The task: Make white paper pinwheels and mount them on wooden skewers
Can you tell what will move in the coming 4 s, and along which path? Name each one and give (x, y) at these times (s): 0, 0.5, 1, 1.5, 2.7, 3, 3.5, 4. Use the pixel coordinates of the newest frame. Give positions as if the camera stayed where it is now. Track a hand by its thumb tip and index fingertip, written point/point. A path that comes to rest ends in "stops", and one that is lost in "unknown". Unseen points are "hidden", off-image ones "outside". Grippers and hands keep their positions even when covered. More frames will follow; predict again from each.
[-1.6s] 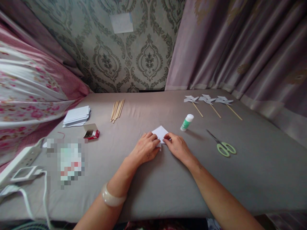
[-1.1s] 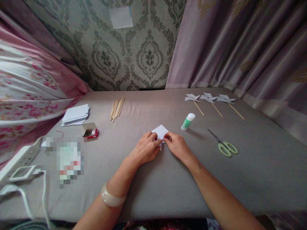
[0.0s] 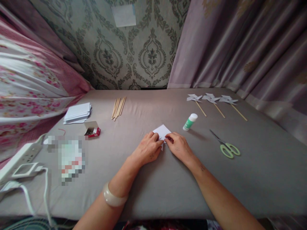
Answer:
left hand: (160, 147)/(164, 143) (160, 147)/(164, 144) (160, 146)/(163, 144) (164, 147)/(162, 145) (160, 146)/(156, 146) (157, 142)/(156, 143) (155, 137)/(157, 138) (159, 140)/(159, 139)
right hand: (166, 139)/(164, 139) (166, 139)/(162, 139) (166, 140)/(162, 140) (166, 140)/(162, 141) (173, 139)/(175, 144) (171, 143)/(175, 151) (169, 148)/(169, 154) (185, 133)/(187, 135)

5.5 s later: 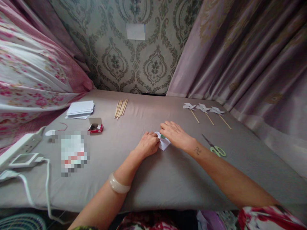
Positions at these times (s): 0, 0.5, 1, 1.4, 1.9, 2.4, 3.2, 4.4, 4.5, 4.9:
green and white glue stick: (163, 135) (168, 132) (189, 125) (189, 127) stops
left hand: (159, 143)/(157, 145) (158, 143)/(157, 145) (158, 142)/(158, 143) (157, 138)/(160, 140) (157, 139)/(160, 140) (150, 134)/(156, 134) (154, 137)/(159, 138) (155, 140)/(160, 141) (153, 138)/(159, 138) (150, 135)/(155, 135)
right hand: (164, 134)/(163, 136) (169, 133)/(171, 132) (188, 128)/(187, 125) (184, 129)/(187, 126) (184, 132)/(186, 130) (179, 140)/(178, 141) (169, 143)/(167, 142) (165, 141)/(164, 143) stops

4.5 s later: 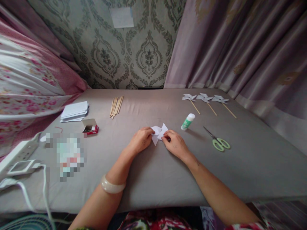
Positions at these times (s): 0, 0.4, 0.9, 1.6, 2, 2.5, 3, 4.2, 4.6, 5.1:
left hand: (149, 135)/(156, 134) (146, 132)/(152, 132) (155, 137)/(159, 137) (157, 139)/(160, 138) (157, 139)/(161, 139) (157, 139)/(160, 138) (158, 141)/(159, 139) (161, 143)/(159, 140) (163, 145)/(159, 139) (162, 146)/(160, 138)
right hand: (163, 137)/(162, 139) (163, 137)/(163, 139) (162, 137)/(164, 139) (162, 136)/(163, 139) (162, 136)/(163, 137) (163, 137)/(159, 135) (164, 137)/(159, 137) (170, 134)/(172, 137) (171, 133)/(172, 135) (171, 131)/(168, 131)

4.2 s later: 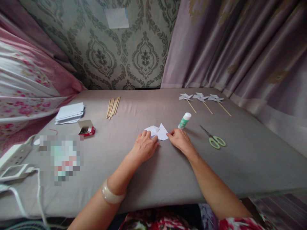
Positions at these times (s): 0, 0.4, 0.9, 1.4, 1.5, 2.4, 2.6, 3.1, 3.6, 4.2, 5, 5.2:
green and white glue stick: (184, 121) (184, 121) (184, 121) (184, 121) (184, 121) (183, 119) (168, 126) (159, 132) (155, 132) (166, 124) (186, 122) (186, 122)
right hand: (168, 134)/(170, 136) (168, 133)/(169, 135) (168, 131)/(166, 130) (166, 133)/(162, 132) (166, 133)/(162, 132) (180, 124)/(182, 117) (173, 129)/(169, 124) (164, 130)/(160, 132) (157, 130)/(157, 133) (168, 125)/(168, 122) (180, 125)/(184, 125) (180, 126)/(183, 125)

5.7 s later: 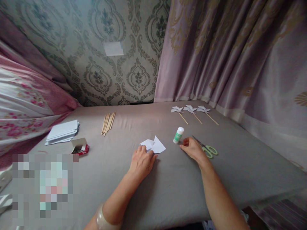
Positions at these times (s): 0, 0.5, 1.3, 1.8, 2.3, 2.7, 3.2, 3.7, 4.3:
right hand: (180, 145)/(182, 143) (170, 145)/(167, 148) (165, 147)/(166, 150) (163, 145)/(161, 143) (165, 147)/(160, 144) (160, 145)/(157, 146) (154, 146)/(153, 147) stops

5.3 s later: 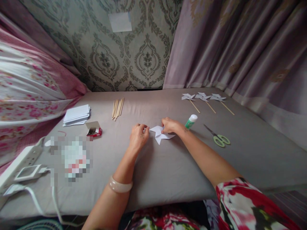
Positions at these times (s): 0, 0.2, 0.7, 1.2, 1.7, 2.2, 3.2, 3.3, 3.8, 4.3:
white paper pinwheel head: (161, 134) (162, 133) (161, 132) (163, 129) (167, 126) (166, 127) (165, 126) (165, 126) (161, 135) (160, 136)
left hand: (148, 128)/(147, 128) (154, 129)/(153, 125) (159, 129)/(159, 129) (162, 125)/(159, 126) (162, 120)/(162, 122) (169, 128)/(166, 128) (167, 127)/(165, 126) (167, 127)/(166, 127) (145, 121)/(143, 122) (143, 122)/(142, 121)
right hand: (162, 134)/(162, 128) (161, 134)/(164, 125) (163, 131)/(169, 121) (164, 128)/(166, 121) (170, 123)/(173, 117) (168, 124)/(173, 118) (167, 126)/(165, 126) (167, 126)/(165, 126) (164, 133)/(166, 130) (167, 138)/(161, 138)

